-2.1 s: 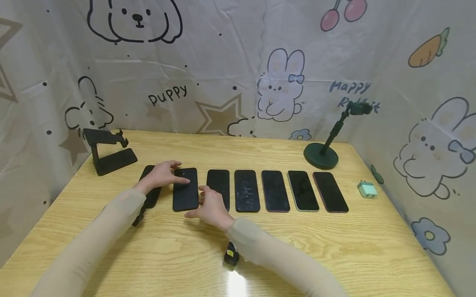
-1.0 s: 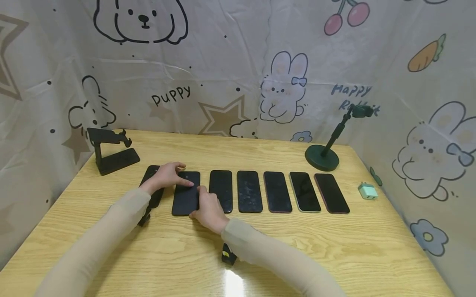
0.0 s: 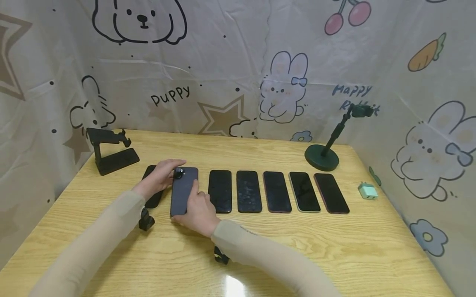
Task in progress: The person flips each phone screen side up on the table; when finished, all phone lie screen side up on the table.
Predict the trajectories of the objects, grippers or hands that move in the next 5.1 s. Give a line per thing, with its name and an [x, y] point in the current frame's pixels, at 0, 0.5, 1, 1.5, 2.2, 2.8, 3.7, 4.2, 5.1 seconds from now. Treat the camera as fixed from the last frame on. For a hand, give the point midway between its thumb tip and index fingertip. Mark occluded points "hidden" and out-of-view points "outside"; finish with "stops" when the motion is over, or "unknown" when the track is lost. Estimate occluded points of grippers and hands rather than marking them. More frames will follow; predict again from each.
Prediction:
dark blue smartphone: [184, 192] [185, 190] [186, 185] stops
left hand: [185, 160] [187, 158] [185, 153] [188, 158] [192, 162] [192, 161] [187, 156] [186, 158] [178, 167]
right hand: [185, 196] [185, 194] [188, 191] [188, 188] [187, 190] [181, 194] [186, 192] [192, 190] [198, 191]

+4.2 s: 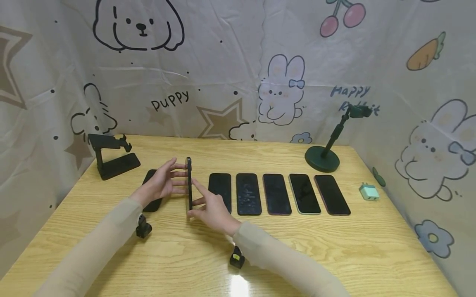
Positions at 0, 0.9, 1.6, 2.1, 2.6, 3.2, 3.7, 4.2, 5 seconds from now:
left hand: [185, 162] [178, 171] [179, 167] [183, 167] [183, 172] [186, 174] [187, 174] [166, 166] [157, 169]
right hand: [191, 193] [198, 194] [197, 197] [196, 199] [195, 203] [195, 202] [195, 200] [190, 205] [158, 212]

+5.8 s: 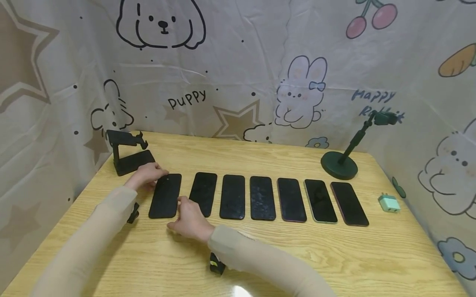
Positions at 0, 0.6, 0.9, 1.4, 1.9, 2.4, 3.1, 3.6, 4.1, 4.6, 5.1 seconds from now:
right hand: [174, 209] [170, 213] [170, 212] [175, 207] [173, 222] [174, 216] [175, 213] [172, 205] [172, 207] [171, 204] [165, 206]

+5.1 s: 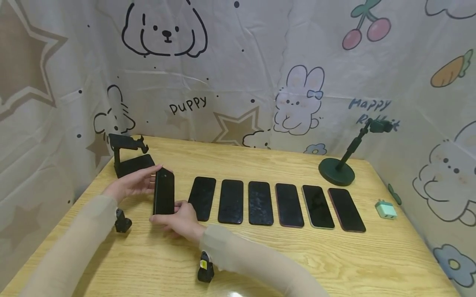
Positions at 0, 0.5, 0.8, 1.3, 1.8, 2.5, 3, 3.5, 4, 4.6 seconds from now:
right hand: [164, 210] [164, 208] [168, 203] [167, 198] [171, 195] [177, 198] [178, 201] [176, 209] [176, 214] [175, 215]

